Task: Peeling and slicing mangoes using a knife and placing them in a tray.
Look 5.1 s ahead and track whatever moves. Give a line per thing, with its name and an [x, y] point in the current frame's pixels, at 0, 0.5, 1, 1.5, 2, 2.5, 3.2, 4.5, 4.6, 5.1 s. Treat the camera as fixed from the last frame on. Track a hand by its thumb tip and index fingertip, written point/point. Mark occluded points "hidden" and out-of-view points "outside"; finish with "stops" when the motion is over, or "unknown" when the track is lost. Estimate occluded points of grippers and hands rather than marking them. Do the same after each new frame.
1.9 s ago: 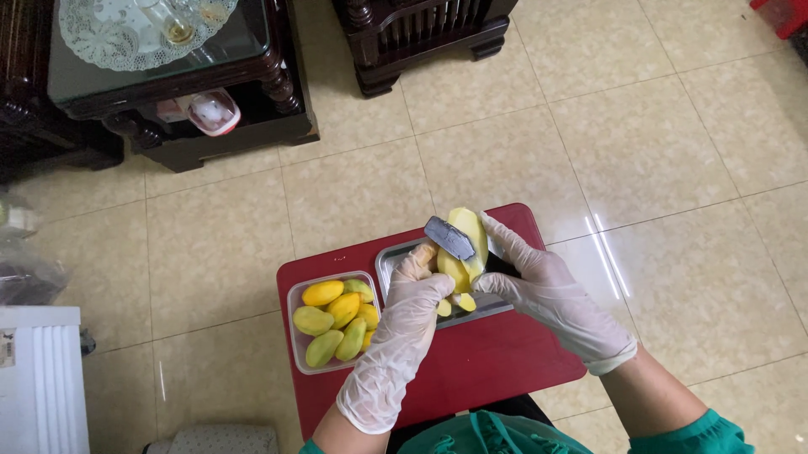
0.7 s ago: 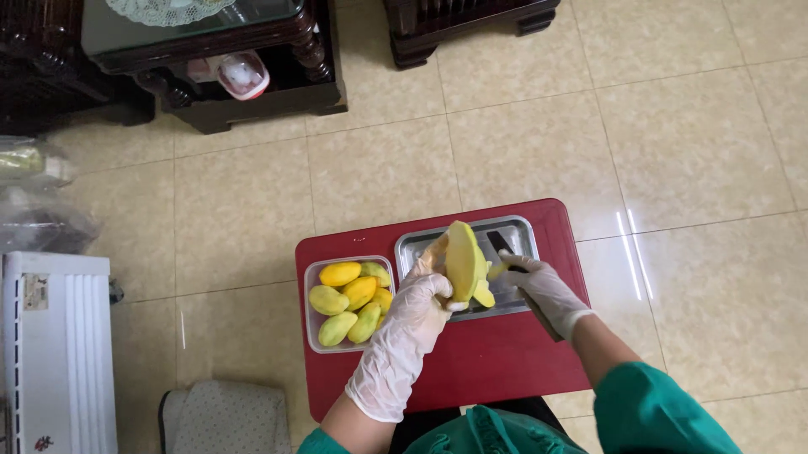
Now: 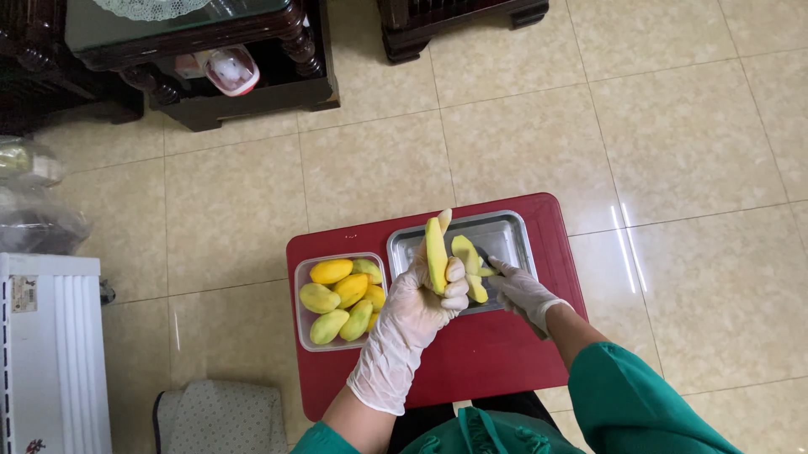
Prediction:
dark-bladed knife: [502, 282] [496, 274] [514, 292] [472, 293] [482, 292] [475, 290] [473, 291] [464, 307] [460, 307] [474, 315]
pale peeled mango: [436, 256] [427, 261] [434, 255] [438, 246] [451, 239] [451, 234] [448, 232] [445, 249] [446, 252] [434, 244]
left hand: [442, 285]/[448, 223] [424, 275]/[432, 270] [442, 278]/[462, 237] [439, 241]/[454, 224] [454, 240]/[445, 231] [438, 255]/[455, 231] [436, 248]/[454, 231] [433, 221]/[461, 208] [438, 205]/[458, 242] [427, 215]/[461, 196]
right hand: [489, 282]/[490, 262] [486, 284]/[481, 251] [489, 276]/[480, 237] [456, 311]/[455, 259] [463, 314]/[465, 253] [464, 318]/[474, 257] [461, 318]/[473, 248] [449, 333]/[460, 257] [443, 330]/[453, 249] [467, 342]/[475, 260]

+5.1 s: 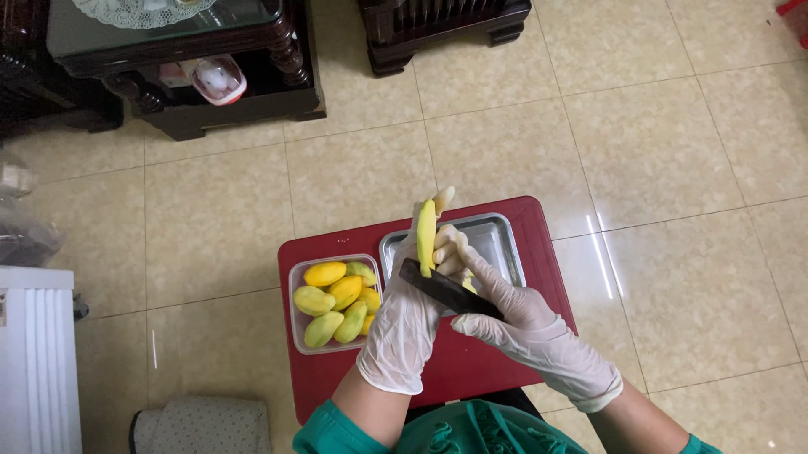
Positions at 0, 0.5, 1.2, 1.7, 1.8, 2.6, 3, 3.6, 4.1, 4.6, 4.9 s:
dark-bladed knife: [467, 300] [468, 286] [470, 263] [469, 259] [472, 255] [492, 269] [495, 277] [490, 286] [503, 299] [510, 318] [505, 317]
pale peeled mango: [427, 236] [427, 235] [450, 252] [454, 259] [458, 263] [453, 296] [443, 296] [425, 279] [413, 336] [392, 365] [378, 367]
thin greenish mango strip: hidden hidden hidden hidden hidden [472, 285] [469, 274] [466, 267] [479, 254] stops
left hand: [420, 209]/[452, 190] [424, 220]/[456, 201] [412, 292]/[437, 269] [455, 242]/[478, 213] [461, 245]/[481, 214] [481, 270]/[482, 263] [464, 277]/[479, 269] [418, 245]/[455, 253] [423, 318]/[411, 296] [396, 374]/[394, 355] [387, 374]/[378, 362]
right hand: [461, 325]/[466, 250] [455, 308]/[465, 235] [442, 274]/[449, 213] [454, 275]/[456, 215] [453, 271]/[455, 214] [471, 267]/[457, 227] [481, 260]/[470, 235] [477, 295]/[481, 268] [495, 311]/[498, 277] [504, 324]/[499, 292] [495, 322]/[494, 290]

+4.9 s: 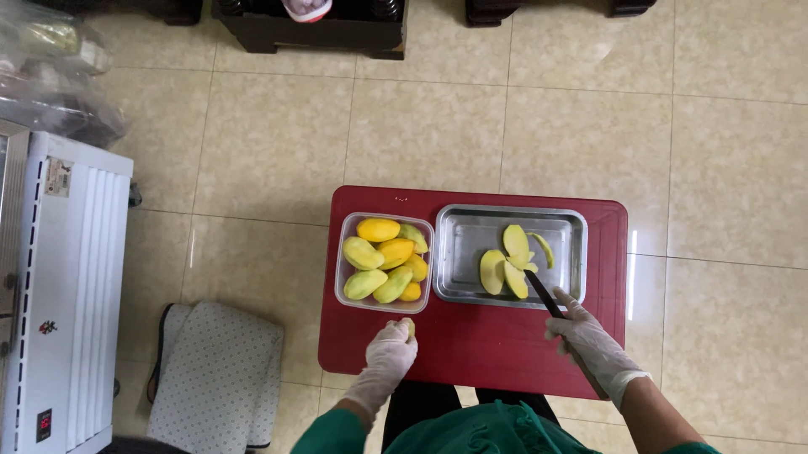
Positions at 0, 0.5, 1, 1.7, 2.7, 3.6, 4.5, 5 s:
dark-bladed knife: [561, 320] [567, 330] [570, 343] [566, 329] [542, 324] [531, 316] [536, 301] [549, 302]
yellow peeled mango with orange core: [362, 253] [362, 253] [373, 251] [436, 242] [506, 247] [537, 285] [542, 291] [542, 292]
left hand: [416, 339]/[408, 324] [380, 279]/[376, 241] [382, 271]/[368, 236] [418, 210]/[440, 204] [494, 209]/[511, 211] [528, 237]/[544, 243] [529, 232]/[544, 237] [514, 234]/[544, 246]
right hand: [550, 323]/[554, 289] [560, 338]/[559, 301] [561, 345]/[562, 311] [565, 303]/[573, 281] [525, 338]/[551, 270] [516, 320]/[541, 253] [515, 307]/[540, 242] [542, 321]/[550, 247]

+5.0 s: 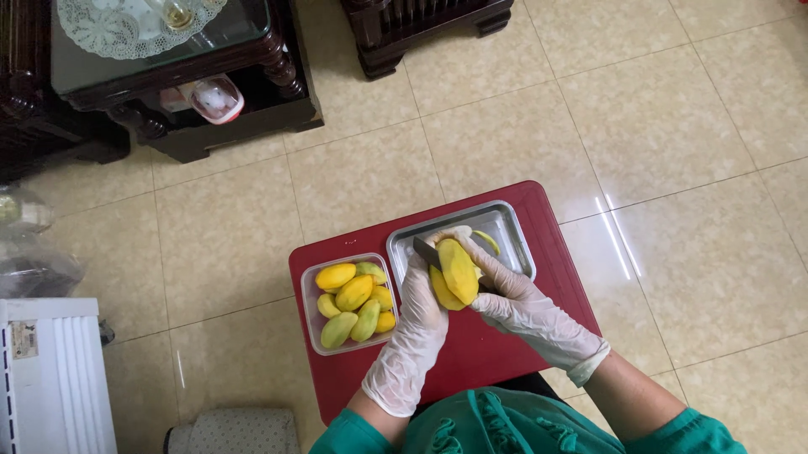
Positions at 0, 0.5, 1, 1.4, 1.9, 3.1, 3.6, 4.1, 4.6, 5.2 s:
dark-bladed knife: [473, 281] [480, 280] [484, 279] [484, 287] [485, 282] [519, 267] [508, 270] [493, 259] [478, 283] [483, 276]
yellow peeled mango with orange core: [453, 274] [461, 277] [465, 280] [463, 286] [462, 286] [454, 289] [433, 273] [432, 259] [434, 230] [442, 222]
yellow-orange mango slice: hidden hidden hidden hidden hidden [477, 280] [488, 261] [481, 263] [487, 266] [487, 266]
left hand: [428, 237]/[458, 238] [445, 245]/[464, 233] [445, 239]/[459, 228] [477, 277]/[464, 254] [470, 274]/[466, 256] [472, 279]/[462, 241] [419, 249]/[429, 245] [415, 241]/[424, 230] [416, 208]/[426, 203] [423, 194]/[432, 186]
right hand: [470, 299]/[461, 237] [472, 295]/[466, 238] [472, 292]/[470, 240] [468, 309]/[466, 241] [463, 300]/[464, 240] [503, 273]/[492, 245] [486, 270]/[493, 248] [472, 253]/[488, 232] [471, 280]/[466, 236] [468, 288]/[468, 238]

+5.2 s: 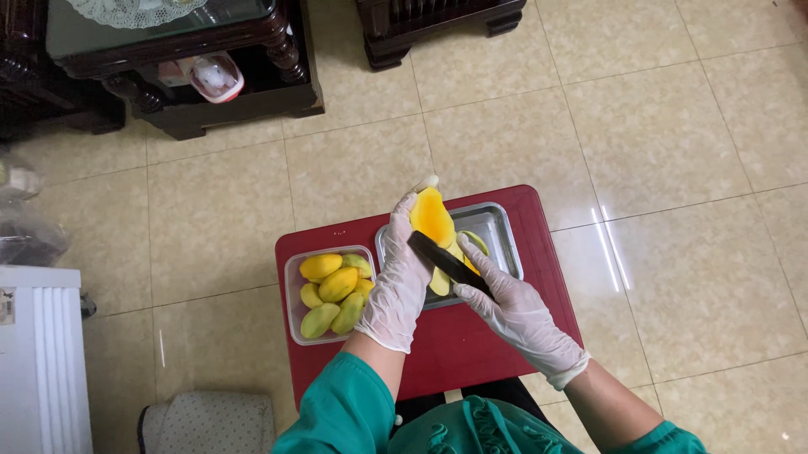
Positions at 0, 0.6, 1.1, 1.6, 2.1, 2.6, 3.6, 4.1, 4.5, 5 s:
dark-bladed knife: [467, 276] [466, 253] [471, 248] [469, 239] [474, 236] [478, 244] [495, 261] [494, 238] [506, 226] [507, 235]
yellow peeled mango with orange core: [432, 218] [445, 215] [441, 212] [447, 227] [447, 239] [448, 251] [441, 238] [470, 182] [486, 175] [488, 186]
yellow-orange mango slice: hidden hidden hidden hidden hidden [460, 248] [475, 263] [479, 276] stops
left hand: [415, 188]/[425, 182] [425, 187]/[437, 179] [424, 184]/[438, 184] [434, 202]/[457, 198] [442, 211]/[459, 207] [450, 230]/[460, 236] [430, 215]/[438, 221] [457, 161]/[466, 144] [466, 140]/[460, 135] [499, 150]/[490, 174]
right hand: [450, 287]/[455, 236] [440, 259]/[452, 206] [453, 259]/[460, 205] [453, 255]/[460, 200] [455, 250]/[463, 205] [462, 255]/[467, 219] [472, 261]/[478, 232] [476, 254]/[491, 191] [494, 244]/[514, 181] [486, 257]/[502, 175]

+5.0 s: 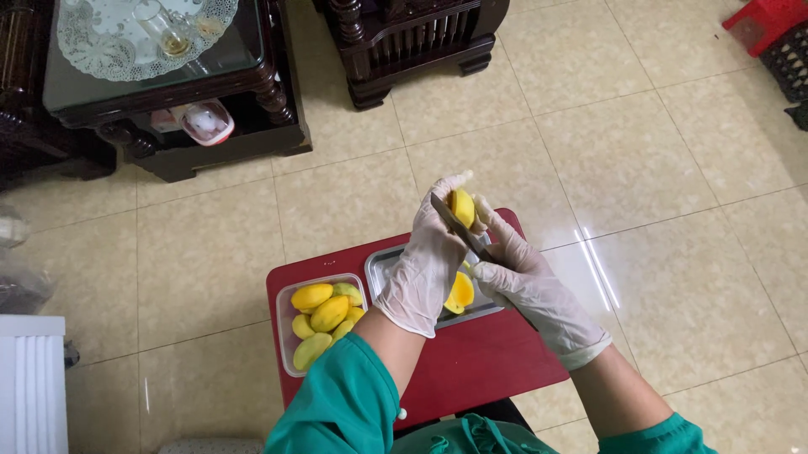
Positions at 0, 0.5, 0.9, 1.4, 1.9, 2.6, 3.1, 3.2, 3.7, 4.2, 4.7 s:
dark-bladed knife: [478, 248] [475, 246] [471, 245] [461, 249] [476, 243] [467, 258] [465, 264] [465, 265] [460, 264] stops
yellow peeled mango with orange core: [462, 208] [461, 209] [457, 213] [451, 218] [465, 210] [455, 231] [454, 238] [455, 241] [450, 243] [448, 246] [445, 252]
left hand: [469, 175]/[463, 197] [462, 181]/[458, 198] [457, 182]/[456, 192] [443, 184]/[442, 178] [461, 194]/[438, 163] [491, 249]/[460, 176] [488, 265]/[428, 171] [489, 269]/[430, 172] [477, 270]/[432, 178] [469, 266]/[430, 180] [468, 278]/[435, 197]
right hand: [460, 270]/[470, 196] [472, 264]/[473, 197] [463, 259]/[470, 197] [446, 251]/[457, 191] [467, 245]/[478, 189] [448, 279]/[461, 201] [443, 280]/[454, 203] [447, 288]/[455, 208] [443, 279]/[452, 213] [446, 284]/[449, 212] [437, 279]/[440, 214]

